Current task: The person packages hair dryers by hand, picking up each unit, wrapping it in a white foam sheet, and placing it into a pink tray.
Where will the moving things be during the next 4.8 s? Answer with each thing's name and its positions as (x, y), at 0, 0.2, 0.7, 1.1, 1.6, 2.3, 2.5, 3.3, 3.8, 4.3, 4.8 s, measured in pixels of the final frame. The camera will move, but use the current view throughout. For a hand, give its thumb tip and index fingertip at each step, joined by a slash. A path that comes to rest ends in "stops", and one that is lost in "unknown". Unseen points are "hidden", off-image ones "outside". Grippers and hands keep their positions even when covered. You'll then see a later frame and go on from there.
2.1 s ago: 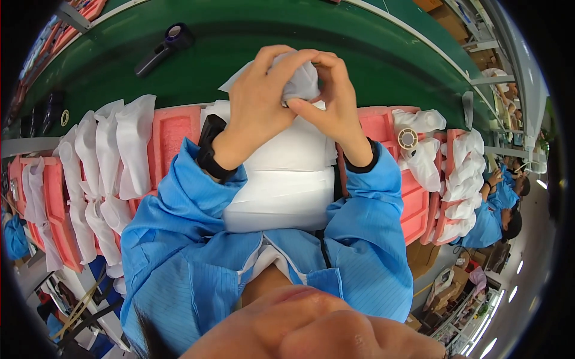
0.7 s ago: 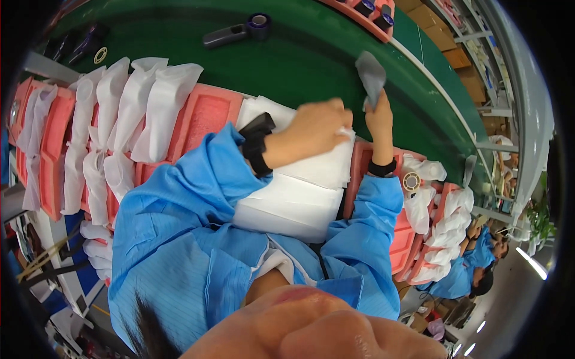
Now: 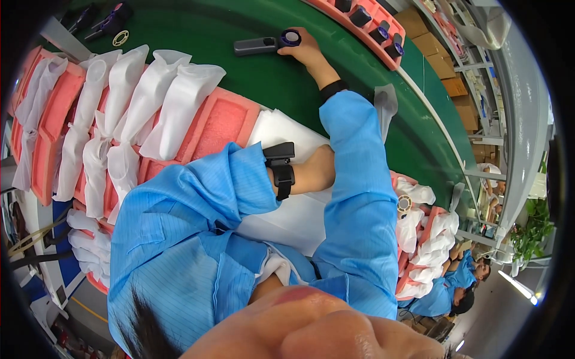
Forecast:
gray and purple hair dryer: (269, 43) (295, 65) (425, 159) (432, 167) (411, 151) (407, 152) (411, 155) (421, 148) (413, 133) (405, 124) (418, 132)
white foam sleeve: hidden (294, 140) (324, 166) (325, 149) (347, 115) (340, 114) (342, 107) (353, 101) (364, 104) (371, 107) (369, 109)
left hand: (335, 177)/(336, 169) (340, 176)/(339, 169) (351, 160)/(347, 152) (355, 137)/(347, 133) (358, 108)/(359, 108) (360, 114)/(364, 103) (359, 136)/(371, 127) (358, 137)/(379, 110) (366, 129)/(370, 106) (360, 120)/(362, 103) (367, 121)/(368, 79)
right hand: (278, 51)/(292, 27) (304, 73)/(311, 47) (410, 167)/(433, 144) (405, 173)/(431, 147) (347, 148)/(373, 114) (340, 140)/(367, 108) (343, 136)/(372, 105) (343, 144)/(378, 110) (350, 131)/(366, 121) (349, 129)/(363, 121) (345, 131)/(358, 117)

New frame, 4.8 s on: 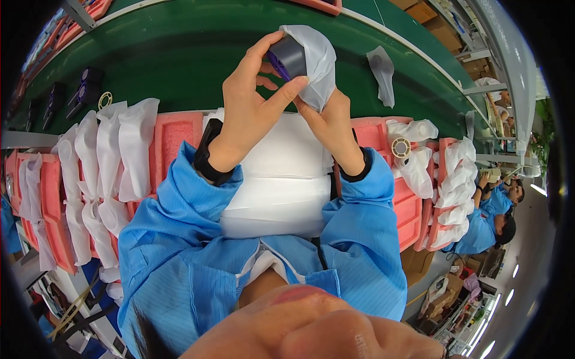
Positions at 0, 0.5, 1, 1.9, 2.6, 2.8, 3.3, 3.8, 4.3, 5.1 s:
gray and purple hair dryer: (302, 65) (302, 63) (300, 65) (299, 64) (310, 67) (311, 65) (343, 54) (353, 60) (364, 68) (364, 68)
white foam sleeve: (314, 65) (313, 65) (308, 67) (303, 65) (307, 67) (304, 66) (343, 54) (353, 60) (364, 68) (364, 68)
gray and purple hair dryer: (85, 96) (85, 96) (85, 96) (85, 96) (85, 96) (85, 96) (85, 96) (85, 96) (105, 100) (381, 97)
white foam sleeve: hidden hidden hidden hidden hidden hidden (260, 131) (260, 131) (271, 132) (292, 133)
left hand: (302, 79)/(280, 36) (290, 68)/(284, 35) (288, 70)/(281, 37) (269, 54)/(263, 51) (288, 73)/(281, 61) (277, 63)/(267, 49) (324, 145)/(318, 134) (328, 158)/(325, 141) (334, 138)/(329, 128) (310, 116)/(304, 112)
right hand: (295, 100)/(305, 78) (296, 99)/(305, 77) (294, 102)/(304, 75) (300, 100)/(310, 81) (305, 96)/(317, 76) (306, 103)/(313, 84) (344, 88)/(348, 68) (202, 44)/(194, 30) (125, 97)/(129, 72) (404, 117)/(405, 76)

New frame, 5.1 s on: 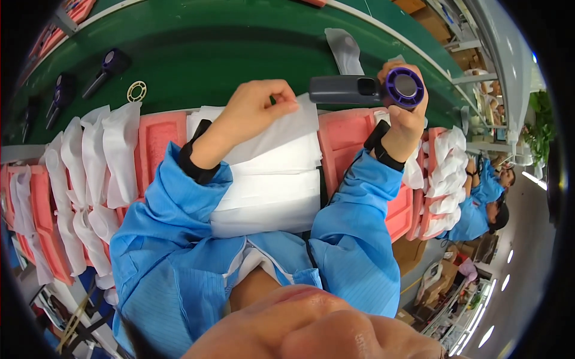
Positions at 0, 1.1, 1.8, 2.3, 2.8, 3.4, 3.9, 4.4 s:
gray and purple hair dryer: (368, 89) (309, 76) (269, 68) (272, 83) (331, 47) stops
white foam sleeve: (277, 128) (299, 64) (280, 61) (276, 82) (331, 47) stops
gray and purple hair dryer: (106, 71) (106, 71) (106, 71) (106, 71) (106, 71) (127, 73) (294, 67) (317, 89)
white foam sleeve: hidden hidden hidden hidden (253, 124) (253, 124) (277, 143) (281, 106)
left hand: (294, 110)/(289, 106) (293, 100)/(302, 72) (278, 74)/(267, 57) (253, 54)/(240, 51) (310, 148)/(306, 134) (309, 141)/(309, 123) (300, 129)/(298, 125) (284, 84)/(281, 85)
right hand: (393, 108)/(393, 66) (287, 88)/(310, 52) (286, 91)/(291, 71) (289, 105)/(287, 83) (304, 68)/(307, 46) (152, 64)/(154, 47) (358, 74)/(350, 42) (342, 113)/(342, 66)

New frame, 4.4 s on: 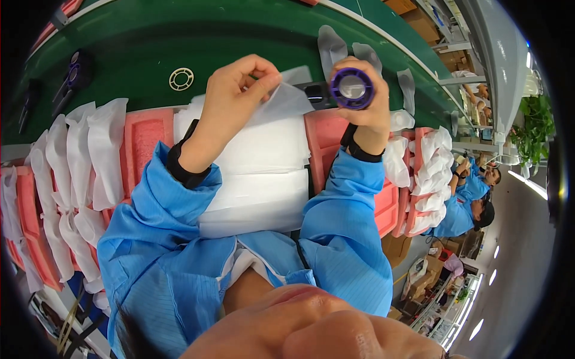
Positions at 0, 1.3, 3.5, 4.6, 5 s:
gray and purple hair dryer: (328, 92) (278, 88) hidden hidden (372, 72)
white foam sleeve: (274, 103) (291, 70) hidden hidden (372, 72)
gray and purple hair dryer: (73, 81) (73, 81) hidden (305, 49) (347, 82)
white foam sleeve: hidden hidden (246, 122) (268, 134) (267, 106)
left hand: (279, 81)/(277, 82) (287, 106)/(290, 65) (296, 143)/(290, 130) (290, 124)/(284, 120) (278, 88)/(270, 88)
right hand: (337, 113)/(339, 67) (265, 110)/(274, 64) (265, 65)/(255, 52) (353, 59)/(343, 29) (362, 98)/(370, 58)

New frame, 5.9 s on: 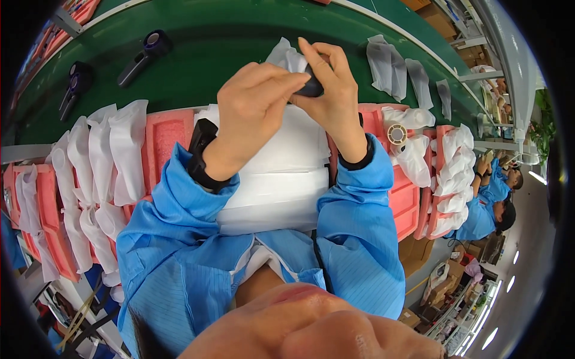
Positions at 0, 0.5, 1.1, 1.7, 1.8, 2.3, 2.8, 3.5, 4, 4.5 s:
gray and purple hair dryer: (305, 79) (290, 77) (278, 55) (300, 41) (289, 40) (280, 53) (264, 77) (364, 55) stops
white foam sleeve: (287, 59) (289, 70) (290, 49) (312, 47) (301, 46) (284, 53) (262, 77) (364, 55) stops
gray and purple hair dryer: (145, 56) (145, 56) (145, 56) (145, 56) (145, 56) (145, 56) (145, 56) (145, 56) (233, 60) (365, 86)
white foam sleeve: hidden hidden hidden hidden hidden hidden hidden (266, 118) (258, 121) (285, 106)
left hand: (288, 88)/(303, 80) (294, 89)/(302, 52) (286, 69)/(268, 45) (261, 50)/(244, 47) (270, 53)/(254, 44) (272, 61)/(257, 52) (246, 40)/(234, 43) (318, 142)/(314, 132) (316, 130)/(312, 127) (299, 85)/(293, 86)
right hand: (290, 88)/(299, 45) (282, 97)/(312, 55) (298, 81)/(309, 63) (298, 82)/(305, 68) (297, 82)/(306, 67) (302, 82)/(309, 60) (297, 106)/(299, 88) (240, 45)/(245, 14) (274, 54)/(269, 25) (378, 105)/(398, 61)

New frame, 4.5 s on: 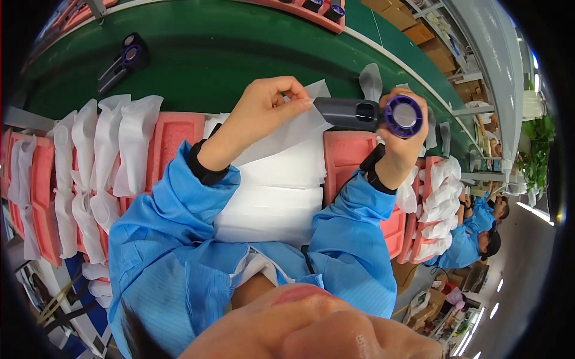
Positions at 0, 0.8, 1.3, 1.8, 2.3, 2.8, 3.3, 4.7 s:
gray and purple hair dryer: (370, 114) (296, 135) (292, 118) (287, 94) (299, 82) (314, 71) (323, 75) (344, 88)
white foam sleeve: (289, 126) (282, 77) (287, 92) (294, 80) (314, 77) (330, 71) (326, 74) (344, 88)
gray and purple hair dryer: (123, 66) (123, 66) (123, 66) (123, 66) (123, 66) (123, 66) (123, 66) (331, 93)
white foam sleeve: hidden hidden hidden hidden hidden hidden (260, 134) (282, 162)
left hand: (306, 107)/(300, 108) (312, 111)/(316, 104) (318, 133)/(339, 126) (303, 110)/(312, 77) (303, 102)/(287, 65) (307, 102)/(293, 94) (319, 145)/(316, 137) (306, 150)/(303, 147)
right hand: (375, 132)/(397, 94) (306, 113)/(314, 82) (308, 110)/(324, 75) (300, 120)/(326, 79) (299, 105)/(311, 88) (304, 102)/(312, 82) (327, 92)/(335, 84) (349, 103)/(369, 77)

